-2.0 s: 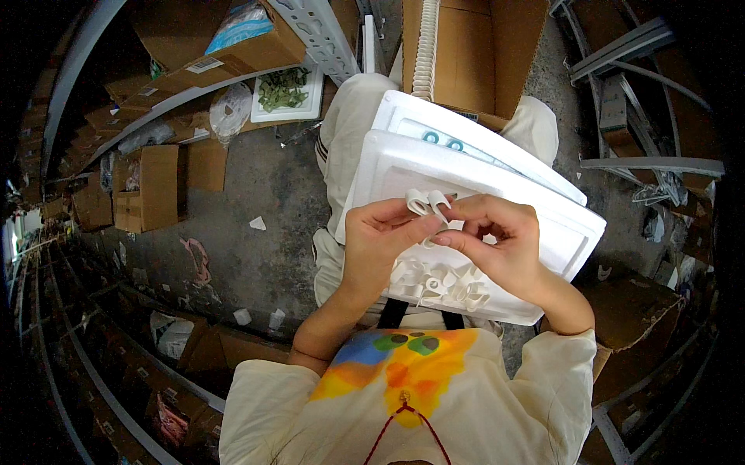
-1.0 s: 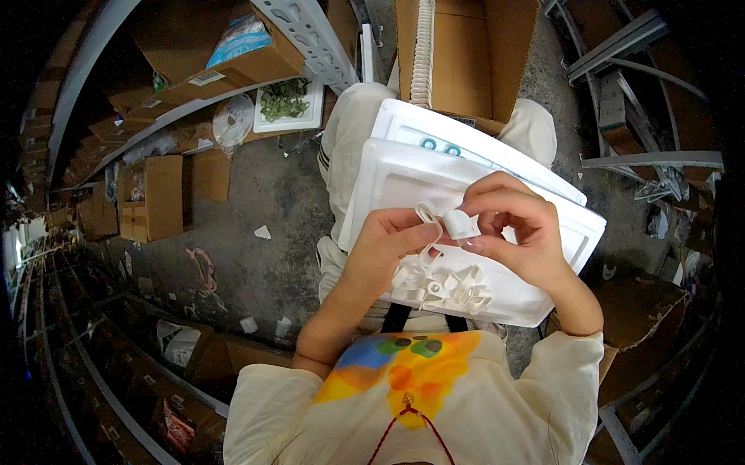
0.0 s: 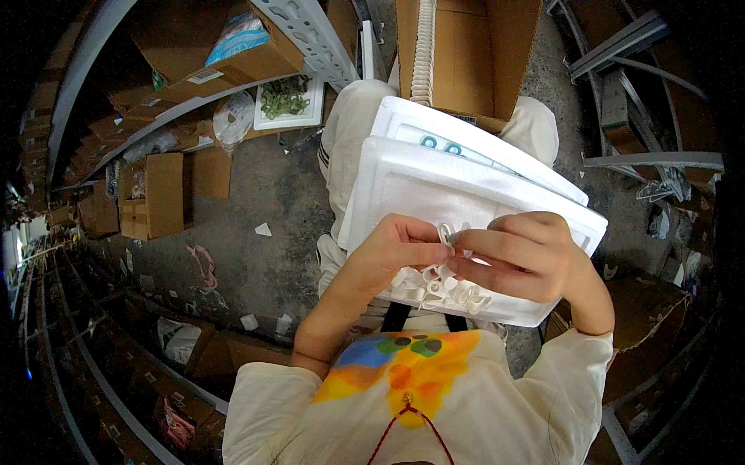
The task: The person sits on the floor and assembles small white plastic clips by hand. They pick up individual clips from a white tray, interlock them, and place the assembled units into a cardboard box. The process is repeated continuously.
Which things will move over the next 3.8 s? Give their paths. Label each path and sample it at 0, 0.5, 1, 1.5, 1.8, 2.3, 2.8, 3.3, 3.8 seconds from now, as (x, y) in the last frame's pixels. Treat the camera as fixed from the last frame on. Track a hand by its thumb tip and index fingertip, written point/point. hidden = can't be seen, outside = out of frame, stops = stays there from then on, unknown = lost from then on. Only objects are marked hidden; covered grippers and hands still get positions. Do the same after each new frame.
bunch of white plastic clips: (448, 244) (452, 248) (443, 231) (443, 235) (454, 219) (441, 209) (442, 209) (449, 212) (455, 211)
left hand: (445, 250)/(452, 251) (443, 252)/(452, 244) (440, 240)/(448, 232) (446, 256)/(447, 235) (445, 238)/(448, 225) (424, 208)/(438, 196) (412, 206)/(418, 187) (426, 217)/(415, 197) (442, 231)/(430, 187)
right hand: (475, 267)/(465, 261) (491, 255)/(480, 236) (483, 228)/(479, 210) (468, 227)/(467, 213) (486, 204)/(476, 191) (478, 209)/(466, 192) (494, 192)/(462, 193) (494, 201)/(473, 196) (492, 187)/(473, 201)

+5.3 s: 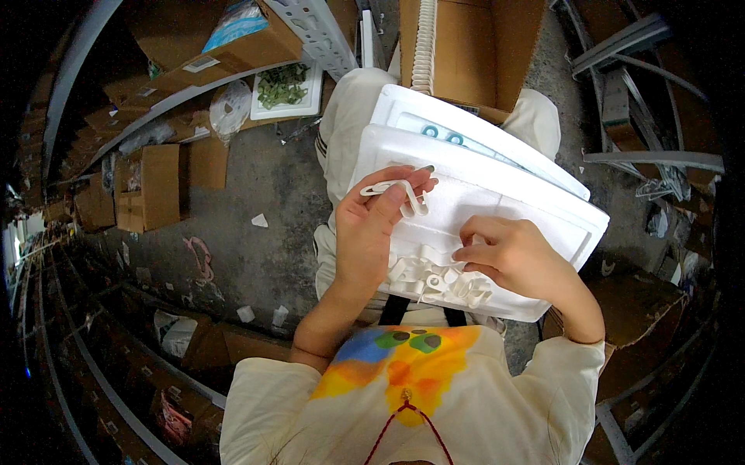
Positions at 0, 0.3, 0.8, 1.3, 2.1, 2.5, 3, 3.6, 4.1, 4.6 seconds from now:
bunch of white plastic clips: (402, 194) (408, 199) (429, 221) (447, 254) (460, 248) (447, 235) (440, 230) (404, 205) (407, 203) (424, 204)
white plastic clip: (461, 263) (459, 257) (490, 237) (482, 263) (475, 257) hidden hidden hidden hidden hidden
white plastic clip: hidden hidden hidden hidden hidden hidden hidden (471, 272) (468, 268) (495, 218)
left hand: (399, 189)/(409, 170) (403, 194)/(417, 177) (434, 224)/(446, 210) (455, 257)/(465, 249) (462, 242)/(468, 236) (441, 224)/(444, 209) (440, 221)/(443, 202) (402, 200)/(415, 181) (400, 198)/(415, 179) (422, 202)/(432, 179)
right hand: (473, 270)/(470, 258) (474, 258)/(471, 252) (496, 241)/(497, 234) (492, 262)/(488, 250) (475, 243)/(463, 219) (455, 260)/(446, 208) (444, 253)/(438, 201) (488, 281)/(481, 255) (493, 275)/(482, 261) (494, 243)/(496, 218)

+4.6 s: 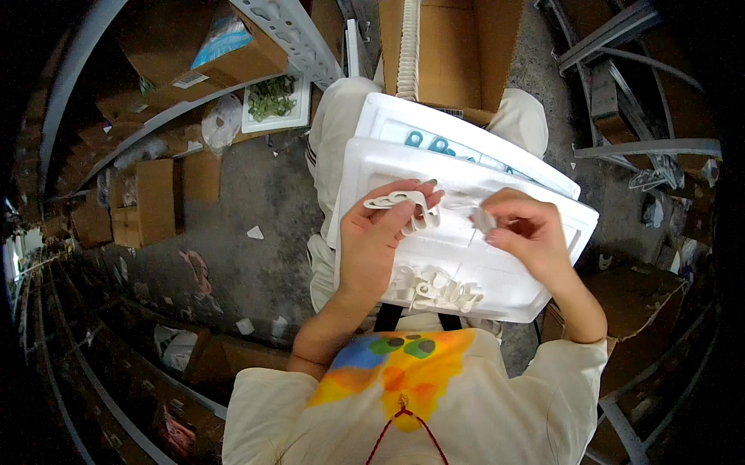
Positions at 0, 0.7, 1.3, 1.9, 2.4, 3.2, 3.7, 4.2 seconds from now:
bunch of white plastic clips: (410, 208) (420, 210) (427, 207) (442, 188) (442, 167) (412, 98) (415, 94) (430, 102)
white plastic clip: (481, 219) (454, 220) hidden hidden hidden hidden hidden hidden
left hand: (407, 206)/(416, 183) (414, 204)/(422, 181) (417, 198)/(426, 179) (445, 180)/(457, 172) (444, 159)/(453, 161) (391, 87)/(399, 74) (392, 90)/(400, 69) (409, 104)/(414, 93)
right hand: (482, 243)/(482, 218) (453, 240)/(459, 221) (452, 251)/(443, 173) (469, 238)/(440, 166) (475, 202)/(461, 184) (430, 145)/(453, 74) (417, 118)/(431, 60) (452, 117)/(432, 64)

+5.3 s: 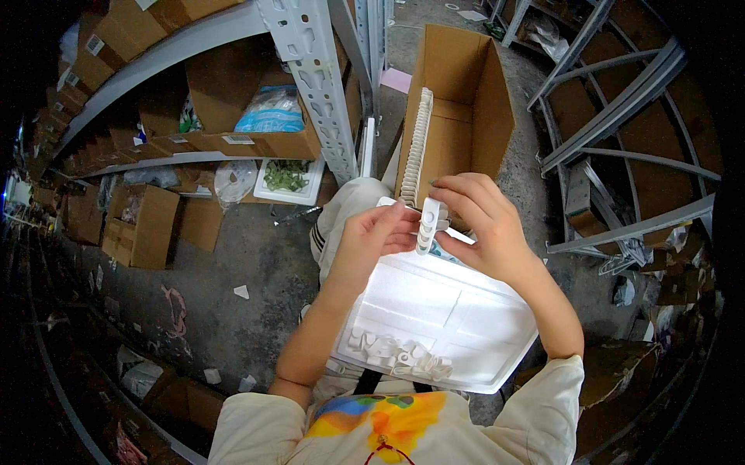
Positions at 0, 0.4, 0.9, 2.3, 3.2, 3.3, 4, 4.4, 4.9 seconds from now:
bunch of white plastic clips: (430, 224) (452, 219) (442, 229) (417, 234) (423, 229) (422, 228) (419, 228) (414, 224) (421, 230)
left hand: (401, 206)/(417, 216) (407, 207)/(443, 212) (420, 209)/(434, 208) (402, 193)/(413, 215) (411, 187)/(408, 206) (412, 190)/(410, 208) (403, 190)/(414, 197) (398, 190)/(415, 199) (414, 204)/(416, 206)
right hand: (446, 232)/(440, 195) (446, 240)/(447, 189) (432, 247)/(442, 202) (423, 248)/(429, 209) (418, 248)/(423, 213) (418, 246)/(421, 212) (418, 247)/(418, 211) (417, 254)/(418, 215) (436, 221)/(431, 204)

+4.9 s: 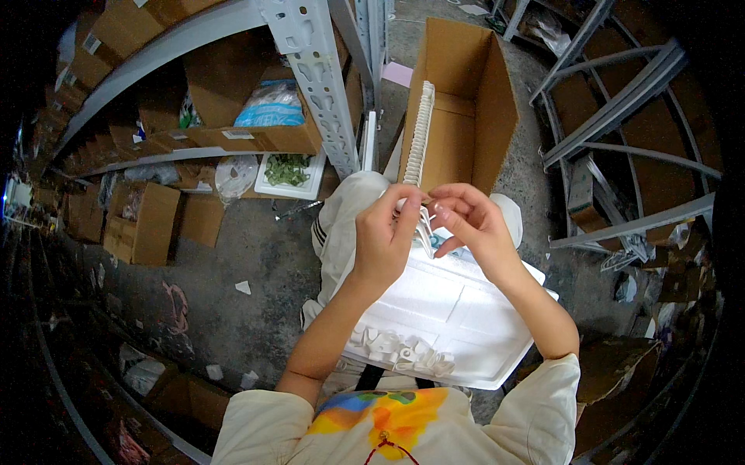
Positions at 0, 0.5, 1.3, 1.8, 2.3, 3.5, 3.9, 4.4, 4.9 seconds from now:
bunch of white plastic clips: (424, 224) (426, 228) (425, 226) (423, 223) (429, 219) (421, 230) (423, 223) (420, 216) (416, 211)
left hand: (416, 198)/(418, 199) (424, 206)/(421, 200) (441, 228)/(425, 189) (442, 230)/(421, 190) (436, 227)/(428, 192) (427, 206)/(415, 196) (416, 188)/(413, 190) (408, 182)/(410, 193) (406, 172)/(411, 189)
right hand: (439, 215)/(434, 198) (432, 224)/(428, 216) (446, 225)/(432, 224) (442, 228)/(432, 217) (448, 224)/(438, 211) (429, 232)/(426, 214) (420, 248)/(429, 200) (425, 237)/(421, 192) (421, 224)/(420, 189)

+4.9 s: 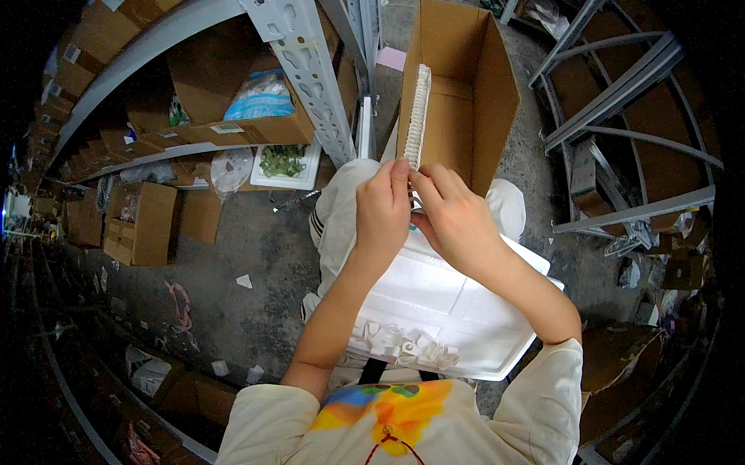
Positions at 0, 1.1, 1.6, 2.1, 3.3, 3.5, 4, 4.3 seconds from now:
bunch of white plastic clips: (414, 200) (417, 177) (418, 176) (416, 175) (419, 181) (419, 181) (417, 173) (422, 171)
left hand: (403, 160)/(408, 176) (396, 157)/(414, 166) (419, 183)/(420, 174) (431, 184)/(421, 169) (406, 166)/(414, 162) (413, 172)/(418, 164) (421, 187)/(421, 170) (418, 177)/(424, 168)
right hand: (420, 213)/(418, 177) (423, 202)/(428, 166) stops

